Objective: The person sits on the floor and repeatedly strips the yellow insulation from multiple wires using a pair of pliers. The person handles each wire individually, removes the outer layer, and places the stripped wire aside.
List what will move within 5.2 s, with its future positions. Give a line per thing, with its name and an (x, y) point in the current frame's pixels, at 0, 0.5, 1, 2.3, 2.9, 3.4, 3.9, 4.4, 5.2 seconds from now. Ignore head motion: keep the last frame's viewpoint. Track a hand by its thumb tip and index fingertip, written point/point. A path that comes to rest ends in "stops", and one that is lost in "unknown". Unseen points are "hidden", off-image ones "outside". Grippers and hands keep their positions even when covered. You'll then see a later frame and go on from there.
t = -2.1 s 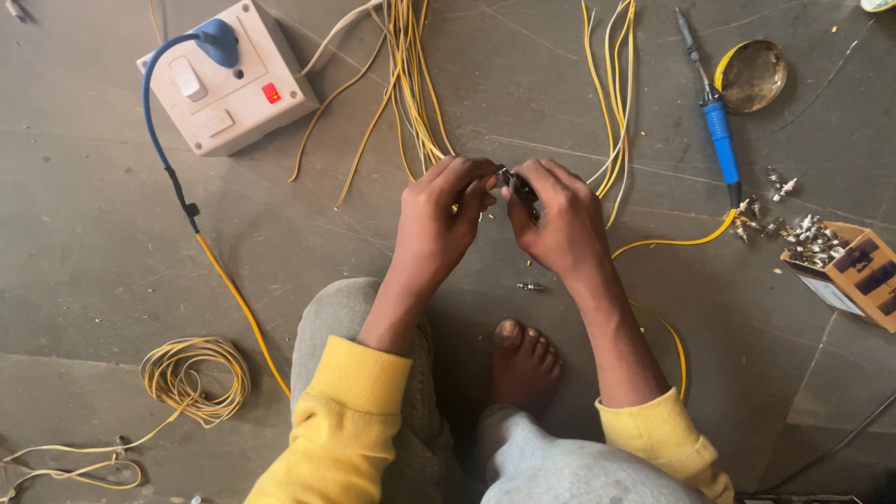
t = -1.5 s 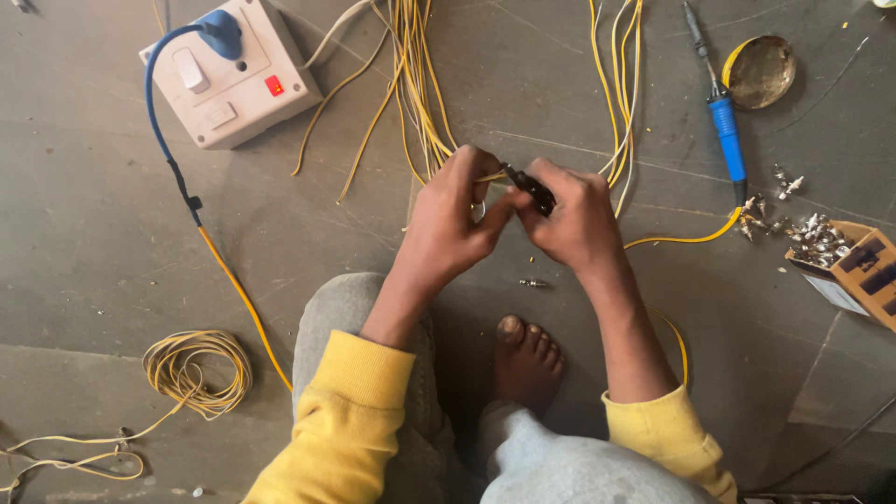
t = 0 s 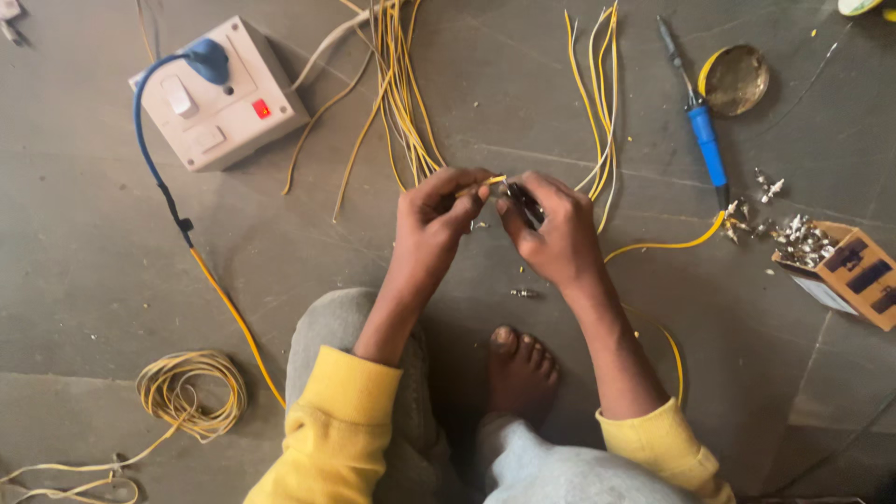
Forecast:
black wire-stripping pliers with red handles: (524, 203) (521, 202) (507, 206) (498, 229) (600, 239) (639, 191) (532, 228) (529, 232) (524, 223)
short yellow and white wire: (483, 183) (470, 187) (459, 211) (465, 204) (562, 141) (560, 125) stops
short yellow and white wire: hidden hidden hidden hidden hidden hidden (445, 157) (444, 135) (452, 131)
left hand: (481, 193)/(489, 181) (492, 193)/(487, 185) (489, 200)/(468, 216) (457, 191)/(468, 170) (426, 155)/(412, 162) (439, 177)/(427, 184) (446, 175)/(441, 169) (470, 183)/(473, 167) (482, 182)/(479, 170)
right hand: (503, 199)/(513, 189) (499, 197)/(522, 202) (500, 204)/(516, 165) (475, 229)/(473, 201) (583, 218)/(579, 218) (617, 181)/(623, 168) (509, 225)/(522, 179) (522, 237)/(546, 193) (512, 246)/(538, 191)

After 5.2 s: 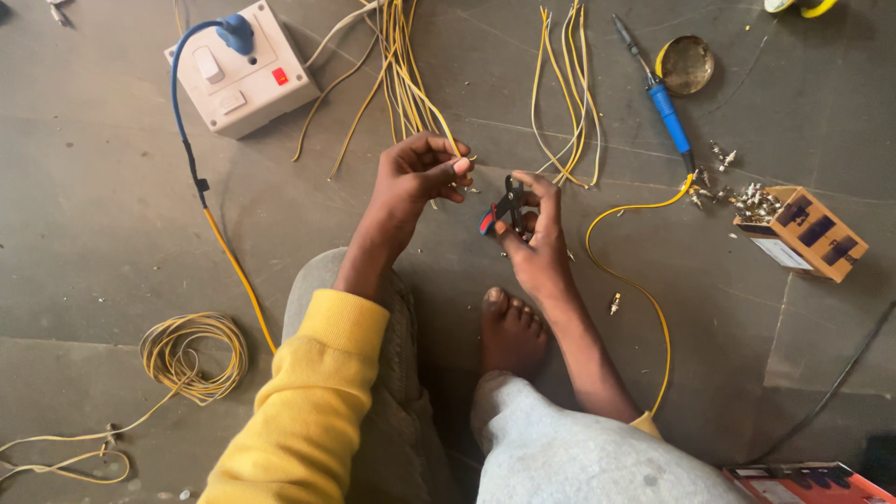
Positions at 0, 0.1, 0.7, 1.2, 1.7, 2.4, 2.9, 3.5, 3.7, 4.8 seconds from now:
black wire-stripping pliers with red handles: (505, 207) (505, 207) (491, 207) (494, 209) (504, 205) (481, 199) (482, 201) (484, 199) (487, 202) (488, 207)
right hand: (496, 230)/(516, 177) (494, 229)/(514, 178) (484, 228)/(498, 182) (484, 230)/(496, 184) (484, 213)/(489, 195) (463, 199)/(481, 192) (462, 197)/(481, 197) (461, 195)/(481, 196) (463, 199)/(485, 201) (467, 201)/(484, 202)

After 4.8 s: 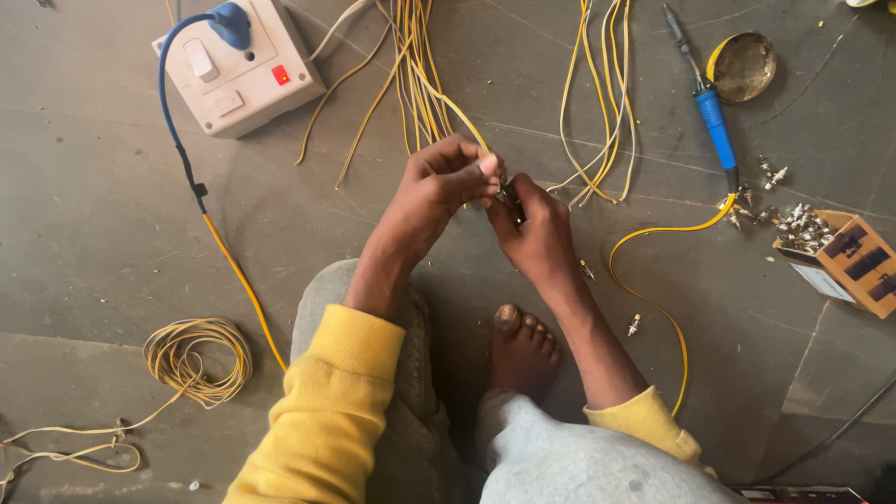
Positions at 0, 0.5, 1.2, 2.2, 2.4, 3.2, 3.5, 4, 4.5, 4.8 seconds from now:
black wire-stripping pliers with red handles: (514, 204) (514, 204) (516, 206) (521, 207) (539, 202) (545, 180) (545, 176) (527, 167) (522, 173) (532, 181)
short yellow and white wire: (461, 115) (459, 116) (459, 118) (459, 121) (453, 122) (456, 143) (465, 153) (488, 155) stops
left hand: (489, 162)/(488, 166) (492, 163)/(490, 170) (496, 168)/(496, 171) (496, 169)/(500, 170) (491, 162)/(494, 159) (491, 174)/(495, 163) (484, 182)/(501, 165) (495, 168)/(492, 162) stops
right hand: (491, 197)/(509, 199) (488, 198)/(513, 202) (490, 199)/(511, 200) (498, 194)/(507, 193) (516, 188)/(507, 184) (517, 174)/(520, 173) (521, 169)/(525, 171) (523, 177)/(526, 149) (514, 181)/(515, 151) (512, 171)/(526, 176)

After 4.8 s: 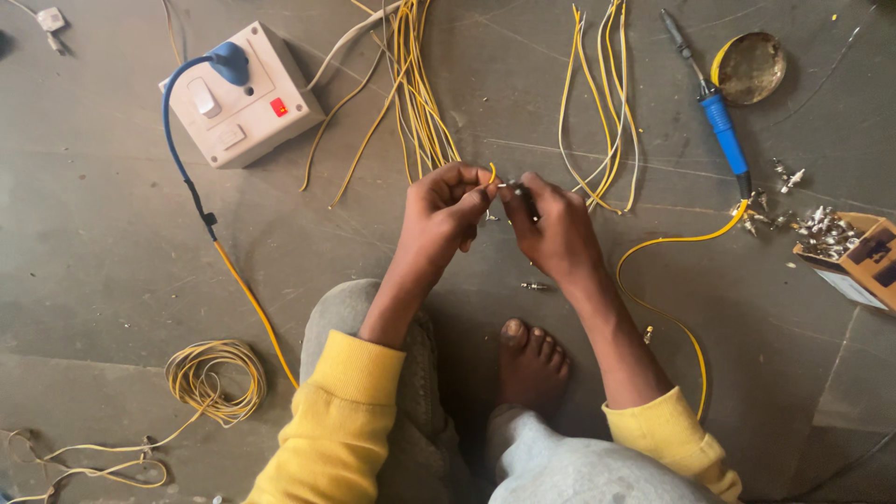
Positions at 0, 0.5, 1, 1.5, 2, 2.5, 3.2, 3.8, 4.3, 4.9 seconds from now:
black wire-stripping pliers with red handles: (526, 200) (520, 202) (522, 209) (546, 189) (584, 178) (534, 202) (536, 207) (531, 204) (523, 206) (525, 199)
short yellow and white wire: (484, 178) (485, 179) (486, 193) (464, 150) (467, 143) (464, 138) (470, 139) (463, 151) (483, 159) (445, 177)
left hand: (484, 190)/(493, 188) (492, 187)/(492, 189) (509, 202)/(485, 196) (513, 198)/(475, 196) (507, 203)/(512, 192) (501, 195)/(505, 186) (497, 199)/(504, 188) (508, 203)/(504, 183) (512, 203)/(490, 206) (483, 204)/(473, 191)
right hand: (506, 192)/(521, 195) (508, 197)/(523, 194) (507, 203)/(520, 200) (520, 182)/(534, 182) (535, 179)/(534, 182) (507, 198)/(523, 198) (506, 202)/(530, 200) (512, 205)/(527, 198) (511, 218)/(524, 186) (495, 204)/(498, 168)

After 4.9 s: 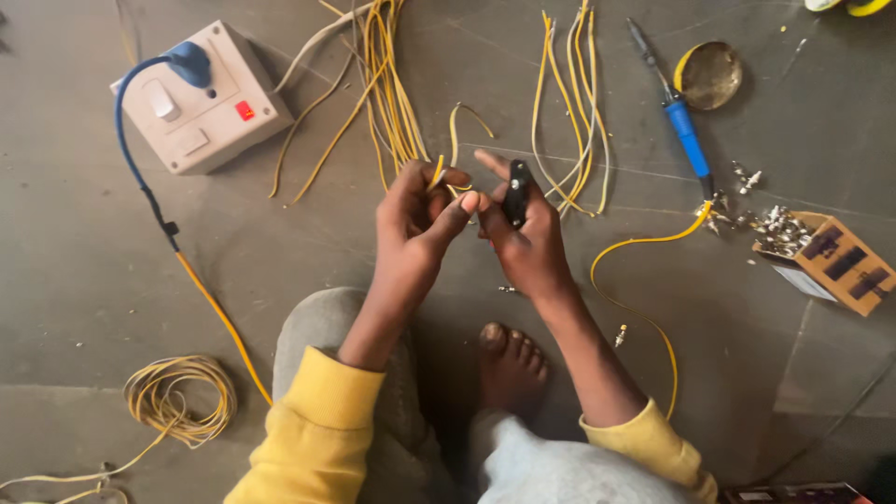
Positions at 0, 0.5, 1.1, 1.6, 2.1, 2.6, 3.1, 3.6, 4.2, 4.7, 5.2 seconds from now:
black wire-stripping pliers with red handles: (517, 195) (510, 229) (547, 279) (646, 161) (612, 228) (538, 249) (547, 236) (553, 257) (551, 239) stops
short yellow and white wire: (454, 151) (459, 308) (592, 297) (660, 129) (626, 179) stops
short yellow and white wire: hidden hidden hidden hidden hidden hidden (480, 113) (501, 172) (497, 151) (491, 152) (483, 141)
left hand: (476, 198)/(466, 185) (442, 151)/(473, 147) (485, 157)/(507, 154) (474, 176)/(457, 183) (470, 164)/(459, 173) (488, 161)/(471, 163) (497, 180)/(505, 172) (533, 224)/(543, 228) (525, 213)/(536, 214) (521, 212)/(528, 214) (522, 212)/(528, 212)
right hand: (487, 199)/(490, 163) (477, 237)/(470, 240) (523, 276)/(520, 279) (627, 148)/(631, 147) (586, 211)/(585, 206) (508, 243)/(507, 234) (513, 233)/(513, 229) (533, 251)/(552, 251) (538, 240)/(548, 233) (533, 234)/(541, 221) (530, 228)/(545, 226)

